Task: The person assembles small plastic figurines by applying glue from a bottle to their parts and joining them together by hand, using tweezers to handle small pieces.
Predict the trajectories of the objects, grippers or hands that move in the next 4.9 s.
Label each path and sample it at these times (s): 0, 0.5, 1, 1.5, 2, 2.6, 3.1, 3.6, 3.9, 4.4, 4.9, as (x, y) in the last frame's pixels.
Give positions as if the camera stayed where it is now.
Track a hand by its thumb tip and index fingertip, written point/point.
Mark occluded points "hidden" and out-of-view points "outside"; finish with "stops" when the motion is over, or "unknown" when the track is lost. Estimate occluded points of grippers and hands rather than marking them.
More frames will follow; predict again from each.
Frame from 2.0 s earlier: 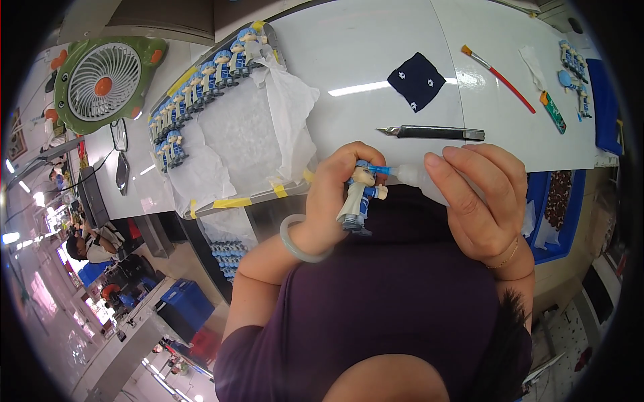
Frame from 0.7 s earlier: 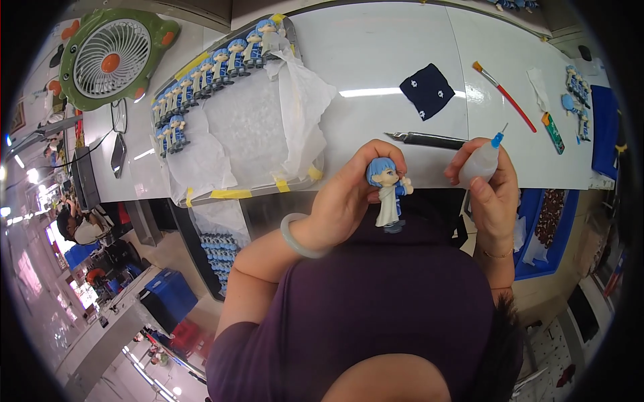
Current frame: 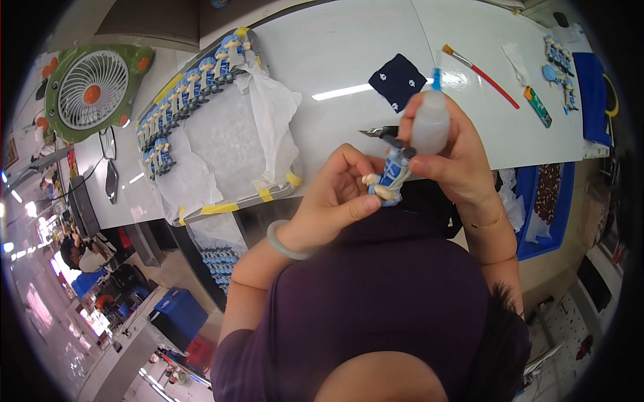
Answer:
blue-haired plastic figurine: (390, 177) (359, 190) (360, 202) (361, 213) (359, 218) (361, 213) (362, 213) (360, 213) (361, 215) (349, 203) (353, 185)
glue bottle with blue nozzle: (431, 121) (423, 125) (445, 155) (446, 167) (464, 192) (465, 199) (465, 205) (469, 199) (492, 141) (497, 103) (460, 94)
left hand: (381, 211)/(371, 173) (359, 225)/(388, 206) (369, 254)/(374, 206) (369, 267)/(370, 214) (373, 270)/(374, 214) (368, 274)/(374, 210) (370, 272)/(374, 208) (370, 270)/(373, 208) (369, 270)/(371, 217) (358, 257)/(362, 204) (356, 237)/(367, 175)
right hand: (408, 164)/(409, 110) (406, 158)/(394, 121) (429, 177)/(422, 147) (427, 190)/(425, 156) (463, 188)/(453, 171) (458, 198)/(452, 187) (463, 202)/(455, 196) (478, 185)/(474, 174) (479, 148)/(486, 121) (481, 108)/(489, 93) (461, 109)/(459, 82)

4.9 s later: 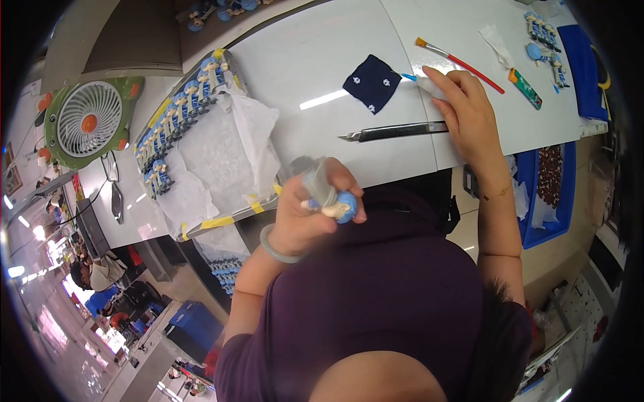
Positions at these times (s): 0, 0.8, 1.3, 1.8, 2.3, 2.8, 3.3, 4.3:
blue-haired plastic figurine: (325, 192) (360, 185) (365, 183) (367, 183) (368, 181) (367, 178) (362, 174) (167, 171)
glue bottle with blue nozzle: (435, 87) (432, 104) stops
left hand: (330, 242)/(339, 181) (351, 210)/(365, 175) (358, 203)/(371, 173) (357, 203)/(368, 173) (359, 203)/(371, 172) (362, 201)/(370, 175) (356, 198)/(365, 164) (188, 177)/(170, 162)
right hand: (440, 102)/(435, 74) (373, 200)/(353, 198) (372, 193)/(352, 188) (374, 193)/(354, 188) (373, 196)/(356, 191) (372, 192)/(356, 186) (368, 182)/(345, 178) (393, 152)/(384, 132)

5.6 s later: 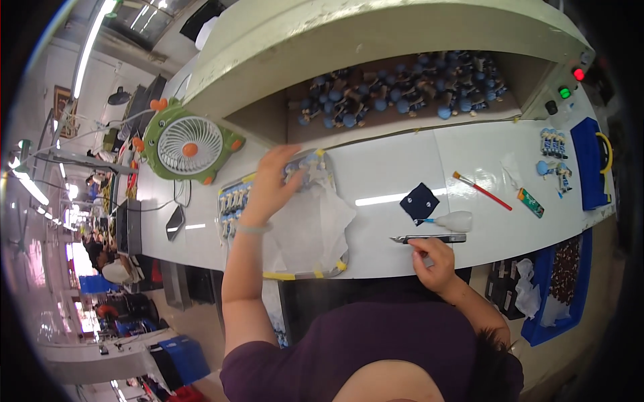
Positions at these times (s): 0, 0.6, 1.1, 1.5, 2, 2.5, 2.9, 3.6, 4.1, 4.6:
blue-haired plastic figurine: hidden hidden (405, 255) (387, 258) (390, 270) (394, 283) (378, 290) (389, 294) (362, 287) (373, 298)
glue bottle with blue nozzle: (455, 221) (455, 221) (455, 221) (455, 221) (455, 221) (455, 221) (455, 221) (452, 218) (455, 244) (439, 267)
left hand: (299, 174)/(298, 148) (364, 69)/(364, 57) (386, 261)/(399, 244) (374, 261)/(392, 250) (373, 273)/(400, 265) (380, 283)/(389, 249) (363, 283)/(385, 268) (378, 298)/(389, 273) (352, 268)/(379, 271) (359, 287)/(382, 274)
right hand: (418, 252)/(413, 243) (420, 255)/(415, 248) (399, 275)/(416, 233) (392, 277)/(393, 236) (393, 290)/(397, 244) (397, 302)/(405, 262) (427, 272)/(438, 241) (459, 230)/(460, 207) (472, 245)/(447, 232) (427, 278)/(430, 255)

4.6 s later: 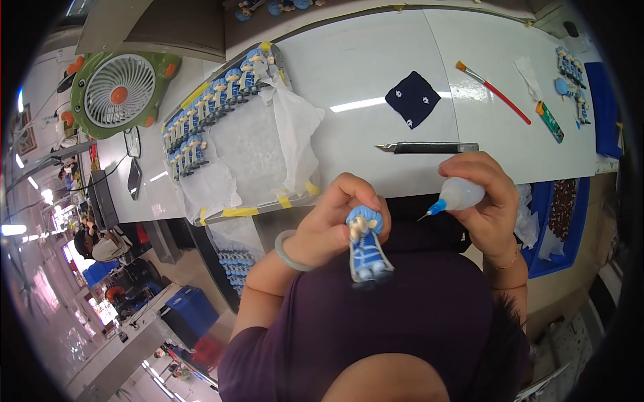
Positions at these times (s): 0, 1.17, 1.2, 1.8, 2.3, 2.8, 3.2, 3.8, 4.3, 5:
blue-haired plastic figurine: (367, 246) (358, 250) (359, 250) (358, 247) (359, 247) (357, 246) (359, 249) (360, 246) (353, 231) (368, 229)
glue bottle with blue nozzle: (461, 194) (450, 206) (451, 207) (446, 223) (446, 225) (446, 228) (446, 230) (448, 228) (461, 116) (461, 116)
left hand: (343, 233)/(377, 205) (333, 219)/(377, 231) (334, 220)/(377, 231) (334, 213)/(374, 228) (334, 210)/(374, 227) (334, 211)/(374, 225) (337, 212)/(375, 228) (336, 211)/(376, 226) (325, 196)/(380, 203) (354, 179)/(380, 179)
right hand: (442, 209)/(447, 175) (452, 206)/(449, 184) (453, 207)/(450, 186) (450, 228)/(441, 222) (444, 233)/(438, 226) unknown

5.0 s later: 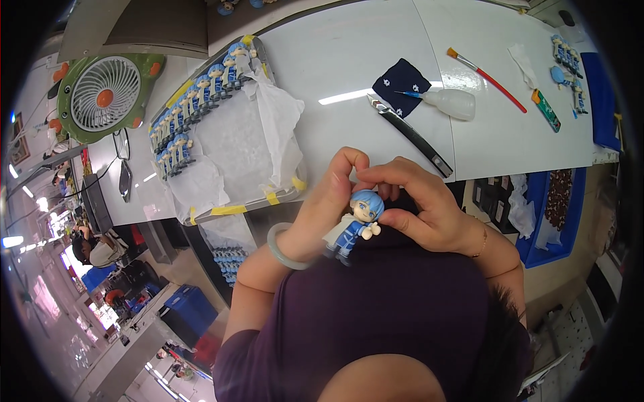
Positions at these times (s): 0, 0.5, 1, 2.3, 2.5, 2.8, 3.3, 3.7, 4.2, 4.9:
blue-haired plastic figurine: (355, 225) (366, 226) (373, 241) (380, 224) (386, 233) (379, 232) (358, 208) (367, 223) (341, 228) (333, 227)
glue bottle with blue nozzle: (451, 103) (451, 103) (451, 103) (451, 103) (451, 103) (451, 103) (449, 103) (453, 118) (427, 179) (412, 194)
left hand: (337, 173)/(367, 172) (334, 285)/(362, 214) (362, 291)/(376, 234) (353, 277)/(379, 216) (360, 249)/(377, 188) (374, 230)/(386, 192) (347, 189)/(369, 177) (353, 211)/(374, 197) (335, 199)/(361, 212) (323, 196)/(351, 215)
right hand: (382, 220)/(366, 184) (401, 236)/(371, 195) (389, 238)/(375, 208) (401, 218)/(370, 185) (398, 214)/(368, 171) (390, 216)/(376, 179) (454, 116)/(455, 83) (455, 138)/(449, 103) (428, 187)/(425, 158) (435, 194)/(421, 174)

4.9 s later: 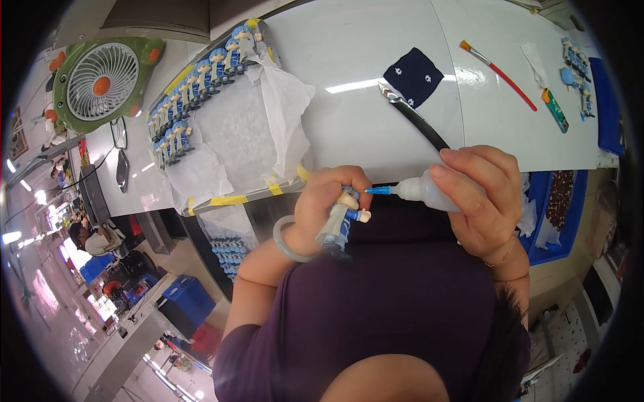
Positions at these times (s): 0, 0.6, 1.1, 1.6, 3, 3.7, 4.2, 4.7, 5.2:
blue-haired plastic figurine: (341, 221) (341, 224) (340, 222) (347, 214) (384, 186) (403, 187) (396, 153) (363, 165) (342, 192)
glue bottle with blue nozzle: (433, 190) (420, 198) (419, 198) (482, 99) (470, 92) stops
left hand: (331, 188)/(360, 208) (335, 189)/(363, 212) (333, 189)/(362, 208) (335, 172)/(370, 194) (352, 152)/(368, 121) (382, 188)/(378, 136) (383, 176)/(363, 144) (379, 206)/(396, 168) (376, 212)/(358, 173)
right hand: (449, 189)/(437, 168) (441, 198)/(421, 186) (433, 202)/(425, 185) (482, 112)/(483, 85) (392, 214)/(390, 152) (406, 231)/(399, 140) (408, 179)/(416, 142) (426, 145)/(414, 91) (465, 107)/(476, 75)

